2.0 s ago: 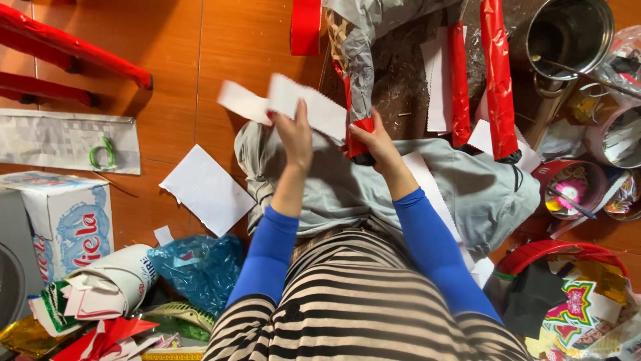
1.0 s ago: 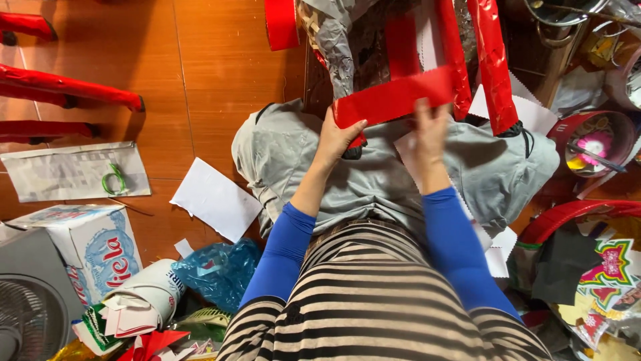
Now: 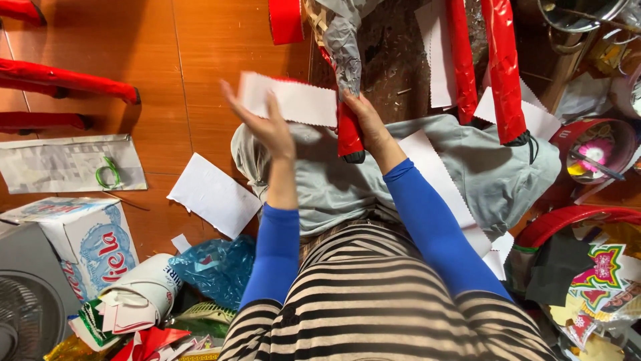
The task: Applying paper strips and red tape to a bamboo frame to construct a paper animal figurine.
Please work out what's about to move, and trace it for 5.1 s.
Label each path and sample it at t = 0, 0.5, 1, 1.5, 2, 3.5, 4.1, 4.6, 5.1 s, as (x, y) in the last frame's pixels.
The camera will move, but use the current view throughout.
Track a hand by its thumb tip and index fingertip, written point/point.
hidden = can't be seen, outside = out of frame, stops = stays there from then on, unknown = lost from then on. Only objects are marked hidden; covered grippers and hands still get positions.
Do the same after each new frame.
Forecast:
bamboo and paper horse figurine: (401, 35) (379, 12) (371, 5) outside outside outside outside (398, 8) outside
red paper strip with white back: (288, 100) (438, 51) (381, 77) (318, 93) outside (298, 57) (311, 17) (320, 47) hidden
left hand: (278, 90)/(225, 84) (395, 118)/(380, 71) (352, 110)/(332, 81) (340, 108)/(300, 72) (346, 16)/outside (354, 97)/(319, 58) (335, 43)/(309, 5) (325, 19)/outside (335, 83)/(337, 69)
right hand: (346, 93)/(342, 88) (395, 106)/(385, 96) (366, 99)/(361, 105) (329, 68)/(321, 71) (336, 76)/(335, 72) (335, 39)/(321, 45) (353, 44)/(329, 61) (351, 73)/(339, 61) (353, 94)/(360, 26)

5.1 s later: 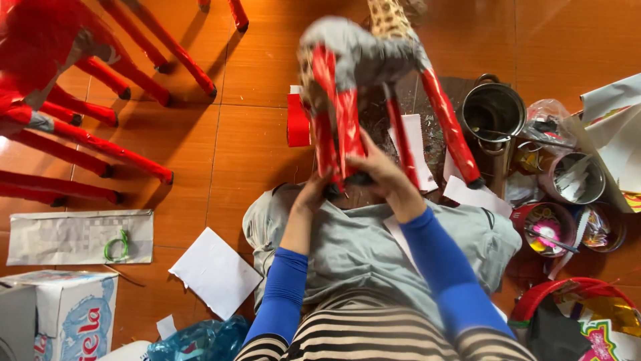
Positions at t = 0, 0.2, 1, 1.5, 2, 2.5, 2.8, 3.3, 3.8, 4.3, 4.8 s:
bamboo and paper horse figurine: (361, 80) (312, 61) (275, 88) (286, 101) stops
red paper strip with white back: (398, 236) (398, 236) (398, 236) (398, 236) (405, 271) (390, 253) (402, 260) (391, 238) (380, 229) (376, 239) (383, 192)
left hand: (331, 167)/(332, 160) (296, 157)/(291, 143) (285, 189)/(266, 160) (272, 204)/(288, 203) (358, 233)/(362, 230) (344, 224)/(351, 208) (330, 211)/(332, 194) (390, 264)/(401, 234) (384, 246)/(383, 243) (375, 239)/(377, 235) (371, 182)/(379, 177)
right hand: (346, 159)/(348, 125) (351, 159)/(337, 120) (314, 190)/(320, 150) (357, 200)/(354, 191) (400, 249)/(405, 232) (388, 245)/(387, 227) (408, 267)/(404, 255) (397, 259)/(393, 256) (390, 238)/(384, 239) (391, 224)/(394, 238) (403, 191)/(396, 180)

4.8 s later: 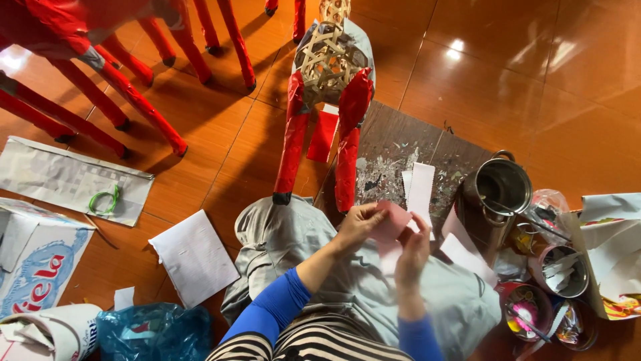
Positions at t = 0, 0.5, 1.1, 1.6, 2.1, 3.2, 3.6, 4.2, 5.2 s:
red paper strip with white back: (393, 229) (417, 209) (375, 211) (379, 212) (375, 214) (367, 194) (368, 215) (367, 220) (417, 231)
glue brush stick: (526, 219) (534, 225) (540, 230) (496, 205) (398, 185) (381, 265) (390, 208) (393, 192) (519, 227)
left hand: (386, 215)/(394, 214) (374, 254)/(377, 242) (356, 243)/(357, 235) (359, 243)/(356, 231) (357, 249)/(358, 233) (354, 225)/(362, 225) (349, 256)/(359, 257) (349, 260)/(356, 260) (403, 235)/(412, 210)
right hand: (412, 234)/(407, 222) (445, 190)/(472, 180) (527, 227)/(529, 221) (490, 231)/(486, 224) (411, 208)/(405, 200) (389, 304)/(388, 294) (392, 240)/(389, 226) (393, 220)/(394, 205) (416, 260)/(417, 253)

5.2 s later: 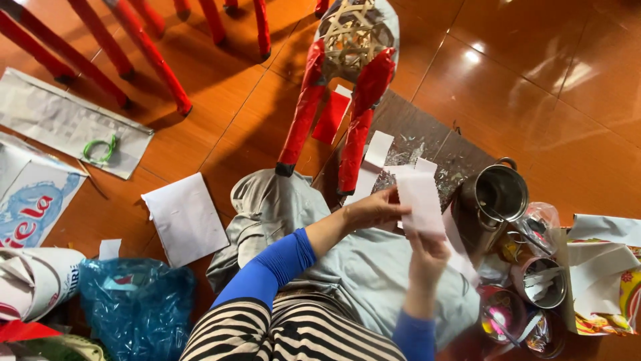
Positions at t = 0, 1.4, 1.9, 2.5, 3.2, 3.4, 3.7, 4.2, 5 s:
red paper strip with white back: (421, 203) (357, 82) (365, 67) (354, 67) (352, 40) (343, 31) (331, 30) (317, 38) (319, 51)
left hand: (406, 206)/(418, 183) (283, 59)/(282, 53) (326, 56)/(323, 62) (330, 72)/(339, 53) (330, 69)/(340, 54) (344, 61)/(337, 30) (322, 37)/(323, 33) (306, 37)/(312, 34) (306, 45)/(310, 38)
right hand: (412, 234)/(414, 228) (424, 88)/(414, 84) (398, 77)/(391, 71) (387, 79)/(375, 76) (360, 39)/(352, 46) (349, 26)/(344, 39) (349, 71)/(357, 46) (337, 67)/(344, 53) (332, 68)/(339, 56)

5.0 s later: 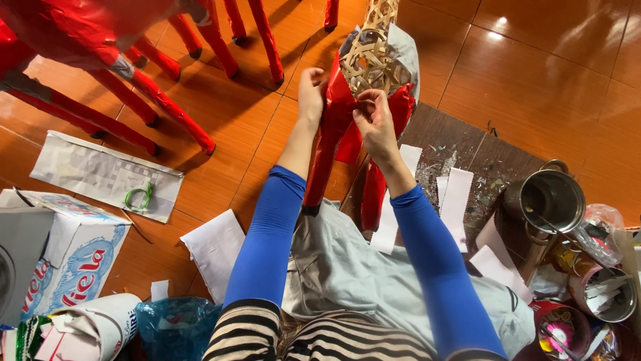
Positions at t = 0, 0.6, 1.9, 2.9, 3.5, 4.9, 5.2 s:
red paper strip with white back: (396, 201) (396, 201) (396, 201) (409, 199) (403, 206) (404, 214) (401, 243)
glue brush stick: (566, 239) (566, 239) (566, 239) (558, 209) (425, 192) (438, 288) (436, 229)
left hand: (323, 79)/(325, 72) (332, 84)/(337, 60) (337, 248)/(341, 233) (405, 246)/(386, 234) (396, 249)/(384, 234) (387, 255)/(397, 261) (384, 277)/(395, 282)
right hand: (354, 109)/(360, 97) (357, 103)/(364, 100) (415, 243)/(428, 221) (558, 241)/(558, 232) (438, 214)/(431, 200) (444, 326)/(443, 309) (438, 256)/(435, 241)

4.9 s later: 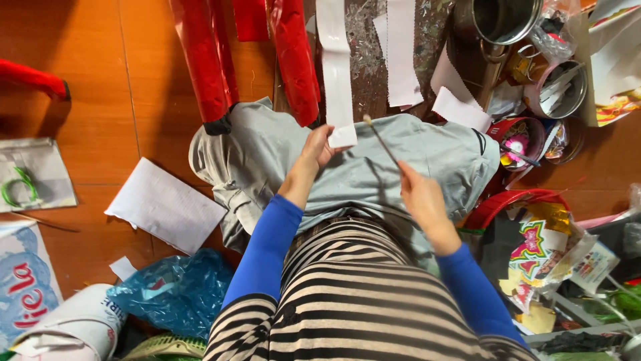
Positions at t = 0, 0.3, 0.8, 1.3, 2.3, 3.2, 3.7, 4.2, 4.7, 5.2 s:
bamboo and paper horse figurine: (245, 35) (245, 35) (245, 35) (245, 35) (245, 35) outside outside outside outside outside
red paper strip with white back: (337, 70) (347, 106) (353, 107) (354, 111) (434, 134) (388, 78) (396, 49) (346, 11) (346, 2) (321, 3)
glue brush stick: (385, 145) (367, 76) (374, 66) (491, 22) (584, 87) stops
left hand: (332, 126)/(345, 128) (335, 151)/(348, 151) (336, 153)/(346, 153) (334, 151)/(344, 150) (297, 84)/(299, 65) (320, 75)/(359, 82) (318, 12)/outside (338, 9)/outside (317, 9)/outside (307, 3)/outside
right hand: (401, 177)/(396, 161) (381, 107)/(374, 92) (378, 106)/(377, 89) (478, 39)/(466, 35) (445, 123)/(445, 118) (401, 72)/(404, 75) (431, 44)/(427, 43) outside/(367, 7) (358, 42)/(357, 20) (350, 24)/(344, 7)

